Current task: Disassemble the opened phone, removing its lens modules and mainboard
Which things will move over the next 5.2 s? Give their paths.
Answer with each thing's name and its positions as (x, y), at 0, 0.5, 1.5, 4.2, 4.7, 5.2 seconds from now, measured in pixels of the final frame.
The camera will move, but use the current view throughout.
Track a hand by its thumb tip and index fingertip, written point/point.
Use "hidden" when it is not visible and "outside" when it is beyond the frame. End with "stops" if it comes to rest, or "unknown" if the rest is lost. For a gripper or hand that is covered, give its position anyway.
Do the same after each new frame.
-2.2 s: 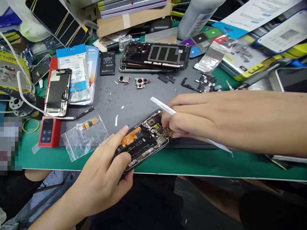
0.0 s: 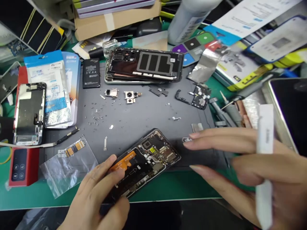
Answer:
opened phone with exposed battery: (139, 165) (137, 160) (167, 186) hidden hidden (142, 207)
white plastic spudger: (265, 166) (241, 197) hidden hidden hidden hidden
phone mainboard: (161, 153) (156, 151) (179, 193) hidden hidden (168, 220)
left hand: (112, 193)/(123, 199) (125, 181)/(125, 174) (127, 189)/(118, 205) unknown
right hand: (193, 166)/(226, 177) (189, 185)/(223, 203) unknown

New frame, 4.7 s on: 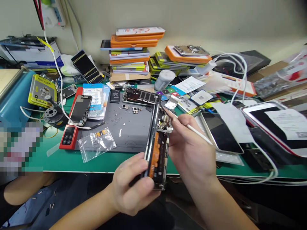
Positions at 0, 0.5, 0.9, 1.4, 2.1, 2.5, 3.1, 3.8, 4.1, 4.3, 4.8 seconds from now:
opened phone with exposed battery: hidden (146, 142) (151, 138) (158, 132) (159, 138) (152, 136) (144, 145) (144, 144) (143, 141) (143, 140) (150, 137)
white plastic spudger: hidden (209, 170) (227, 168) (233, 148) (222, 143) (202, 142) (182, 144) (183, 142) (193, 131) (200, 128) (172, 110)
phone mainboard: hidden (156, 145) (155, 141) (168, 127) (174, 121) (164, 125) (153, 134) (155, 137) (155, 137) (156, 136) (158, 137)

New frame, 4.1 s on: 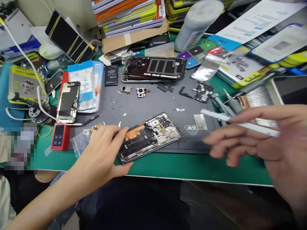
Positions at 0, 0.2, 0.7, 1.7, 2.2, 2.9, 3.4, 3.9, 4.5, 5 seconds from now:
opened phone with exposed battery: (148, 137) (148, 137) (158, 133) (166, 128) (166, 129) (160, 131) (159, 132) (160, 132) stops
white plastic spudger: (241, 123) (262, 118) (200, 88) (180, 93) (192, 108) (182, 121) (184, 129) (184, 131) (184, 130) (183, 128)
phone mainboard: (166, 132) (167, 131) (171, 133) (175, 131) (173, 131) (171, 133) (168, 136) stops
left hand: (127, 158)/(129, 132) (128, 159)/(132, 127) (151, 148)/(150, 141) (167, 143)/(167, 122) (164, 142)/(166, 121) (160, 144)/(159, 127) (159, 145)/(160, 128) (161, 146)/(160, 127) (159, 142)/(160, 127) (154, 138)/(161, 128)
right hand: (271, 118)/(231, 124) (264, 112)/(242, 113) (179, 95)/(179, 115) (164, 91)/(176, 116) (182, 121)/(179, 121) (174, 129)/(171, 130) (179, 132)/(170, 131) (180, 133)/(170, 132) (175, 135)/(166, 130) (178, 135)/(165, 127)

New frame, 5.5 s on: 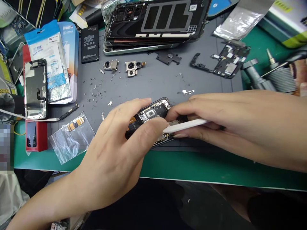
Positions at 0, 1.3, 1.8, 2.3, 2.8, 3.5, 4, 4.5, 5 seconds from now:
opened phone with exposed battery: (149, 118) (156, 117) (156, 128) (149, 130) (145, 131) (146, 122) (147, 123) (144, 125) (144, 125)
white plastic spudger: (188, 125) hidden hidden hidden (187, 120) (187, 120) (186, 120) (183, 119) (182, 121)
left hand: (138, 138)/(163, 123) (143, 139)/(169, 138) (147, 148)/(174, 141) (142, 154)/(166, 144) (142, 158)/(167, 146) (148, 139)/(156, 126) (144, 140)/(148, 129) (143, 141)/(143, 133) (150, 141)/(145, 135)

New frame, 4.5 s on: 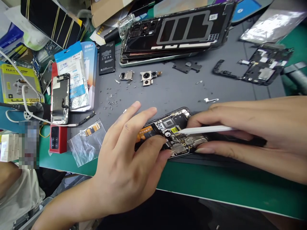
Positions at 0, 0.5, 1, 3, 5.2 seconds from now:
opened phone with exposed battery: (162, 133) (162, 133) (164, 133) (162, 141) (187, 132)
white plastic spudger: (209, 129) (207, 131) (210, 134) (219, 138) hidden
phone mainboard: (186, 142) (186, 142) (185, 143) (183, 144) (197, 140)
left hand: (161, 150)/(162, 142) (169, 151)/(164, 144) (163, 145)/(164, 143) (143, 119)/(158, 120) (183, 148)/(178, 137)

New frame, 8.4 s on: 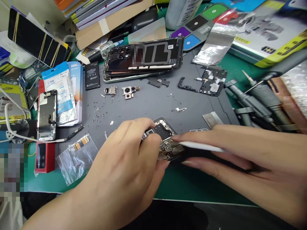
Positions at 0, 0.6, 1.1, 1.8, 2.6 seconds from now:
opened phone with exposed battery: (161, 139) (157, 136) (151, 148) stops
white plastic spudger: hidden (187, 146) (195, 146) (200, 149) (194, 153)
left hand: (164, 157)/(159, 145) (163, 160)/(161, 143) (147, 165)/(144, 148) (145, 164)/(143, 157) (145, 164)/(140, 162)

